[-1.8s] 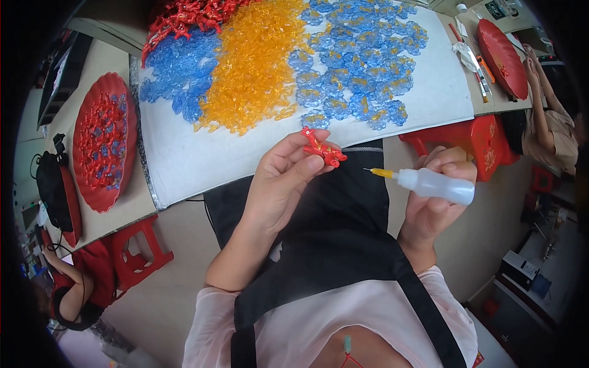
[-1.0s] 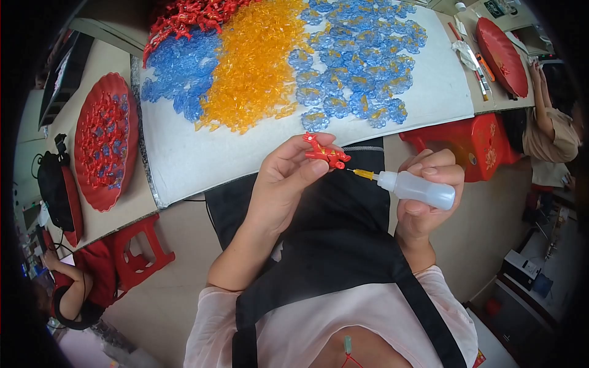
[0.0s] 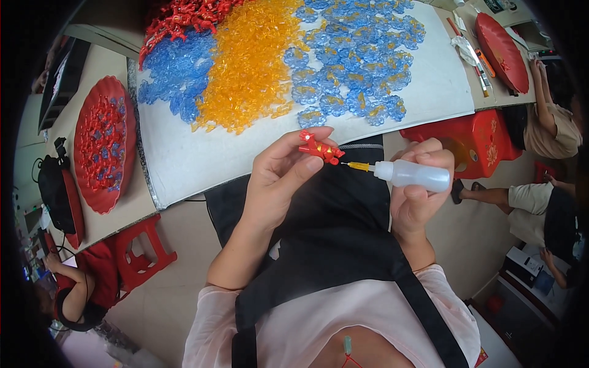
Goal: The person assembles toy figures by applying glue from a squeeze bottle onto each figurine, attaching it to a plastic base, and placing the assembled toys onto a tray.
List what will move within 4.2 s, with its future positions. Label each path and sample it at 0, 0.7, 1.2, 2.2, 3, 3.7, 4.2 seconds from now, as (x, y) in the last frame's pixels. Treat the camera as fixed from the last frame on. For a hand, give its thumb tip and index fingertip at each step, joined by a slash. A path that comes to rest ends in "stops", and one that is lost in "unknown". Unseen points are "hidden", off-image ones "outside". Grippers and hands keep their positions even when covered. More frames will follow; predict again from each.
glue squeeze bottle with yellow nozzle: (412, 175) (399, 196) (392, 195) (388, 198) (412, 133) (416, 140) (409, 145)
left hand: (320, 160)/(326, 130) (319, 160)/(324, 128) (318, 160)/(326, 129) (309, 153)/(321, 130) (314, 153)/(329, 124) (315, 153)/(333, 126) (319, 149)/(328, 121)
right hand: (409, 192)/(422, 155) (372, 216)/(410, 182) (364, 213)/(402, 182) (361, 213)/(399, 188) (400, 120)/(397, 109) (406, 127)/(406, 110) (404, 132)/(401, 119)

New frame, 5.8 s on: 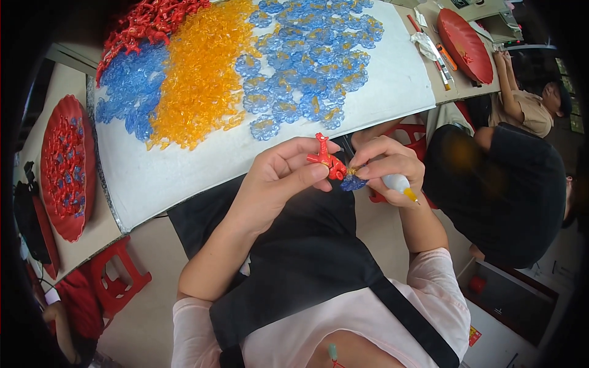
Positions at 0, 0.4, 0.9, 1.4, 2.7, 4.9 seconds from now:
red toy figurine: (329, 161) (331, 160) (332, 159) (334, 160) (341, 165) (338, 156)
left hand: (325, 169)/(335, 150) (327, 165)/(335, 151) (329, 164)/(336, 150) (335, 163)/(339, 152) (341, 163)/(347, 155) (345, 171)/(347, 150)

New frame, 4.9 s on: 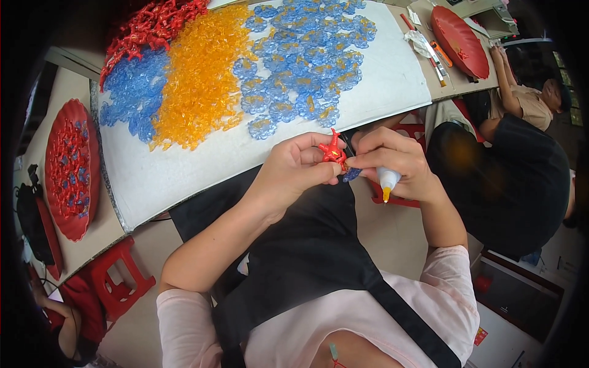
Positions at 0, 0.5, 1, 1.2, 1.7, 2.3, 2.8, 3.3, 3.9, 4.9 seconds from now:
red toy figurine: (333, 153) (334, 153) (360, 124) (383, 102) (414, 67) (451, 54) (453, 51) (458, 65) stops
glue squeeze bottle with yellow nozzle: (388, 177) (388, 177) (404, 164) (427, 156) (449, 110) (492, 119) (478, 107) (474, 94) (467, 101) (448, 86)
blue plastic base: (352, 173) (351, 174) (373, 149) (401, 121) (431, 80) (462, 61) (462, 58) (468, 75) (464, 82) (467, 81)
left hand: (340, 167)/(342, 147) (341, 168)/(345, 149) (366, 141)/(367, 120) (385, 118)/(387, 98) (416, 83)/(419, 64) (456, 64)/(453, 52) (456, 58)/(455, 48) (460, 71)/(460, 60) stops
right hand: (360, 172)/(354, 161) (360, 176)/(355, 162) (385, 151)/(380, 140) (408, 133)/(414, 120) (432, 98)/(438, 91) (485, 105)/(492, 101) (472, 93)/(478, 90) (466, 79)/(475, 75) (460, 86)/(471, 85) (448, 87)/(454, 83)

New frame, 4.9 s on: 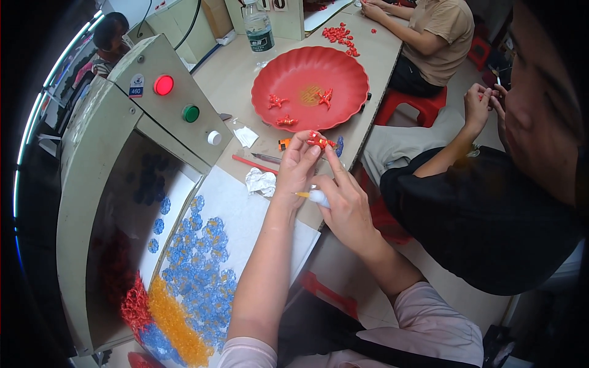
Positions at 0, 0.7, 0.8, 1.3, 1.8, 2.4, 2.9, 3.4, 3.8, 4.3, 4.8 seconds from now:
red toy figurine: (319, 141) (319, 140) (318, 140) (320, 142) (319, 142) (322, 135) (332, 130) (332, 136) (345, 104) (375, 90) (371, 93)
glue squeeze bottle with yellow nozzle: (318, 197) (317, 194) (316, 194) (328, 203) (320, 196) (322, 187) (342, 196) (390, 190) (385, 173) (381, 130) (372, 135)
blue plastic base: (340, 146) (340, 145) (337, 145) (338, 147) (338, 146) (342, 128) (350, 123) (351, 126) (362, 93) (388, 82) (385, 84)
left hand: (318, 146)/(316, 135) (318, 146)/(315, 134) (317, 145)/(315, 134) (318, 146)/(315, 134) (317, 146)/(316, 135) (324, 143)/(317, 132) (332, 140)/(324, 127) (333, 147)/(326, 134) (347, 112)/(341, 102) (375, 96)/(371, 89) (372, 99)/(367, 92)
right hand: (322, 192)/(321, 185) (327, 187)/(323, 182) (326, 188)/(322, 182) (327, 198)/(322, 185) (322, 191)/(320, 180) (330, 182)/(326, 173) (342, 195)/(338, 183) (384, 187)/(383, 177) (380, 166)/(383, 159) (375, 127)/(380, 120) (370, 132)/(374, 127)

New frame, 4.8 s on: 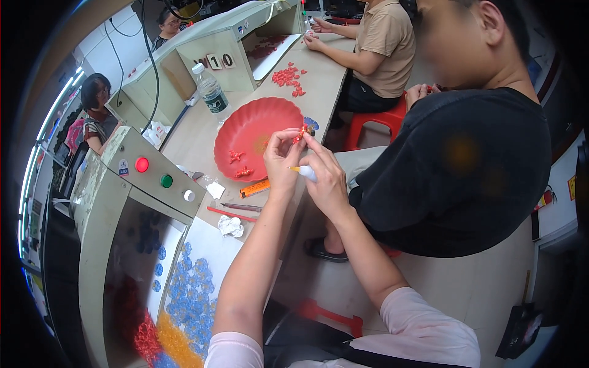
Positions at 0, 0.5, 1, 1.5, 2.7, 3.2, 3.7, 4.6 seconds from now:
red toy figurine: (300, 135) (296, 137) (294, 139) (293, 142) (290, 148) (288, 148) (287, 149) (252, 268)
glue squeeze bottle with yellow nozzle: (307, 172) (302, 174) (299, 178) (295, 180) (295, 181) (294, 186) (294, 184) (299, 279)
blue plastic base: (311, 123) (307, 126) (305, 129) (303, 132) (302, 137) (298, 137) (298, 137) (270, 284)
left hand: (302, 140)/(296, 135) (298, 142)/(294, 138) (296, 144)/(291, 139) (294, 148)/(289, 144) (292, 152)/(287, 149) (288, 153)/(284, 149) (289, 154)/(284, 149) (241, 271)/(244, 249)
right hand: (305, 169)/(306, 165) (305, 170)/(306, 168) (304, 174)/(303, 171) (300, 176)/(302, 172) (299, 178)/(299, 170) (298, 183)/(298, 176) (299, 182)/(297, 177) (272, 286)/(267, 273)

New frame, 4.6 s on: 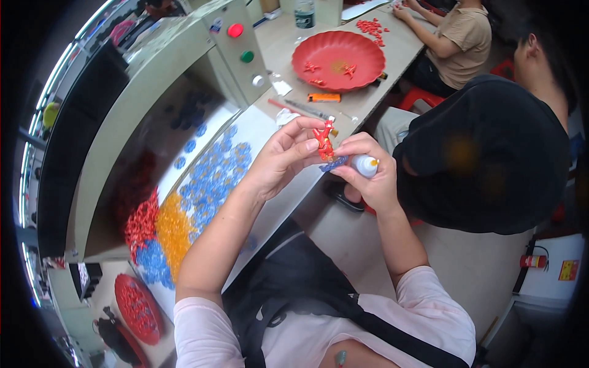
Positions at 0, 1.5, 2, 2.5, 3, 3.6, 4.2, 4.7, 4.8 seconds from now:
red toy figurine: (324, 142) (213, 271) (221, 268) (217, 268) (174, 287) hidden hidden hidden hidden
glue squeeze bottle with yellow nozzle: (365, 166) (248, 274) (252, 276) (247, 274) (215, 276) (228, 269) (247, 265) (273, 257) (271, 257)
blue plastic base: (334, 164) (236, 277) (239, 280) (234, 276) (178, 284) hidden hidden hidden hidden
left hand: (315, 138)/(321, 124) (217, 282)/(211, 259) (224, 279)/(219, 258) (223, 277)/(217, 257) (179, 293)/(168, 278) (152, 316)/(145, 311) (138, 244)/(134, 238) (134, 207)/(131, 200) (140, 215)/(135, 205)
right hand: (334, 169)/(339, 149) (239, 281)/(228, 272) (242, 282)/(232, 275) (238, 279)/(231, 269) (213, 277)/(197, 269) (226, 271)/(212, 263) (242, 270)/(229, 261) (262, 261)/(253, 251) (259, 263)/(250, 252)

